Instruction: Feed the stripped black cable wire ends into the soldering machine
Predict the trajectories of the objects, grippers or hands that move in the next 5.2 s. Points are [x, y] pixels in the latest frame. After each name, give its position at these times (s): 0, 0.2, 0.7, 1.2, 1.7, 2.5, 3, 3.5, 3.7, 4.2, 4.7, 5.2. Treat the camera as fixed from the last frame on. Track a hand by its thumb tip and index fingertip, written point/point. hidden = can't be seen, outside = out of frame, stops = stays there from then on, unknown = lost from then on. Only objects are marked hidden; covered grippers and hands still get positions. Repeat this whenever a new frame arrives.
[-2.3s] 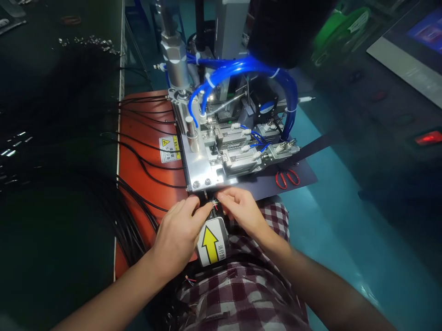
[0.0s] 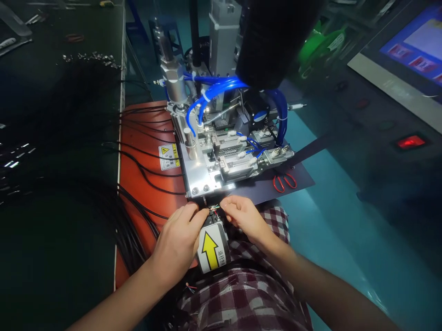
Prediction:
black cable with stripped end: [159, 216] [158, 216] [158, 215] [159, 216] [158, 214] [161, 211] [164, 210] [167, 210] [167, 210] [159, 212] stops
right hand: [219, 203]/[222, 212] [215, 214]/[219, 222] [218, 206]/[222, 214] [215, 201]/[219, 209] [215, 200]/[219, 212] [219, 196]/[221, 213] [217, 198]/[220, 208] [227, 194]/[222, 206] [222, 195]/[220, 208] [217, 200]/[220, 210] [221, 199]/[221, 213] [216, 198]/[219, 209]

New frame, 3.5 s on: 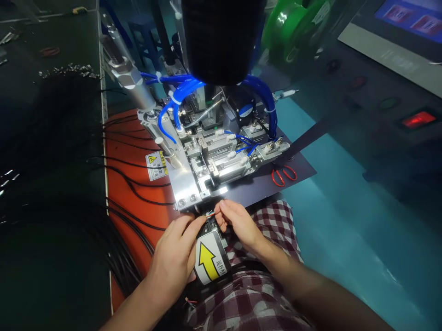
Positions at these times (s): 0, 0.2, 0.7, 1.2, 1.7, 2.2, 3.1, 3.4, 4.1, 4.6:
black cable with stripped end: [156, 227] [156, 227] [148, 229] [149, 229] [149, 228] [148, 231] [149, 238] [148, 238] [141, 214] [141, 214]
black cable with stripped end: hidden hidden hidden hidden hidden hidden hidden hidden [142, 294] [151, 267]
left hand: [195, 233]/[205, 217] [196, 234]/[206, 217] [187, 240]/[200, 224] [189, 236]/[203, 221] [188, 237]/[203, 220] [190, 238]/[206, 221] [152, 273]/[171, 239] [153, 273]/[173, 237] [133, 276]/[160, 257] [137, 271]/[148, 268]
right hand: [220, 200]/[217, 213] [214, 203]/[215, 216] [209, 210]/[214, 219] [215, 207]/[217, 221] [208, 207]/[214, 218] [207, 210]/[213, 218] [205, 212]/[212, 220] [214, 207]/[213, 217] [232, 211]/[237, 223] [222, 240]/[222, 237]

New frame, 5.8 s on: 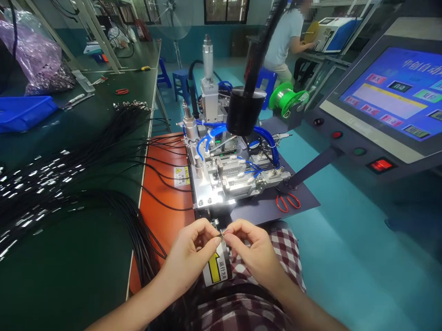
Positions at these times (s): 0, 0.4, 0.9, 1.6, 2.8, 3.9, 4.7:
left hand: [224, 237]/[219, 243] [222, 234]/[219, 241] [223, 233]/[220, 238] [218, 229]/[221, 244] [221, 235]/[219, 243] [222, 234]/[220, 242] [217, 230]/[216, 230]
right hand: [224, 233]/[226, 240] [230, 229]/[229, 240] [226, 231]/[225, 240] [226, 223]/[227, 229] [225, 229]/[226, 234] [225, 227]/[222, 232] [222, 225]/[226, 235]

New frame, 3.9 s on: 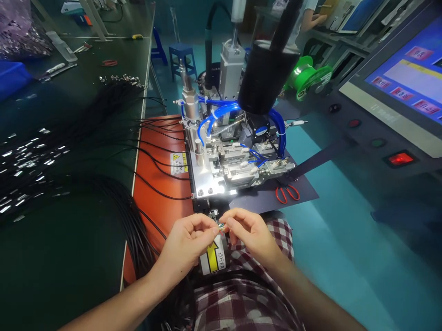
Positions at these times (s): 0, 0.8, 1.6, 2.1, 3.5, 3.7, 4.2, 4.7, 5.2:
black cable with stripped end: [209, 231] [207, 226] [200, 212] stops
left hand: [222, 226]/[219, 234] [216, 222]/[215, 222] [200, 221]/[214, 213] [201, 219]/[215, 212] [201, 219]/[212, 215] [201, 220]/[212, 216] stops
right hand: [225, 219]/[222, 224] [222, 217]/[225, 227] [220, 207]/[223, 215] [220, 207]/[223, 215] [220, 206]/[221, 213] [218, 207]/[219, 212] [219, 206]/[224, 216] [224, 215]/[223, 222] [224, 211]/[223, 218]

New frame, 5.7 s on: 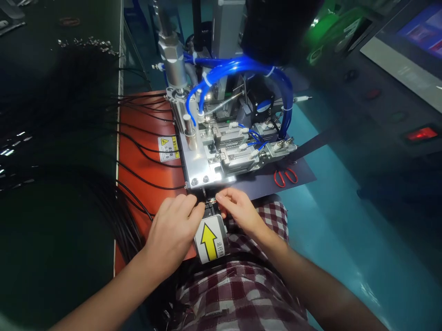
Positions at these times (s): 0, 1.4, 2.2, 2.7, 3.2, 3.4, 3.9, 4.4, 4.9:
black cable with stripped end: [195, 202] [189, 206] [176, 213] [176, 212] [147, 198] stops
black cable with stripped end: hidden hidden hidden hidden [153, 264] [168, 232] [179, 233] [212, 220] [210, 220]
left hand: [198, 213]/[202, 207] [201, 214]/[214, 207] [158, 240]/[175, 214] [156, 243]/[174, 216] [136, 250]/[161, 250] [146, 248]/[169, 232] [163, 257]/[170, 241] [211, 224]/[213, 234] [205, 229]/[210, 226]
right hand: [216, 194]/[219, 202] [214, 193]/[217, 204] [213, 194]/[217, 205] [235, 191]/[230, 202] [237, 193]/[235, 203] [239, 195]/[233, 206] [223, 226]/[224, 225] [250, 206]/[233, 216] [226, 210]/[228, 221]

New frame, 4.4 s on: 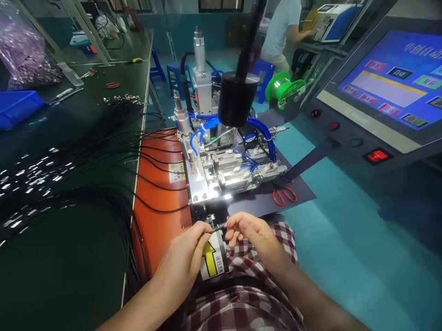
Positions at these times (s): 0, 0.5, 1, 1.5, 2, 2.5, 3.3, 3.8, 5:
black cable with stripped end: [211, 231] [209, 231] [209, 231] [206, 232] [205, 233] [206, 234] [208, 233] [207, 233] [215, 241]
left hand: [209, 234]/[212, 244] [205, 239]/[210, 237] [216, 231]/[223, 236] [216, 231]/[217, 237] [217, 233]/[216, 237] [218, 232]/[216, 236] [221, 230]/[215, 236] [220, 228]/[214, 235] [223, 239]/[221, 245]
right hand: [240, 217]/[228, 228] [222, 222]/[225, 233] [229, 216]/[223, 227] [225, 217]/[227, 226] [222, 222]/[228, 228] [220, 227]/[225, 227] [223, 228]/[226, 229] [220, 230]/[223, 236] [228, 228]/[225, 234]

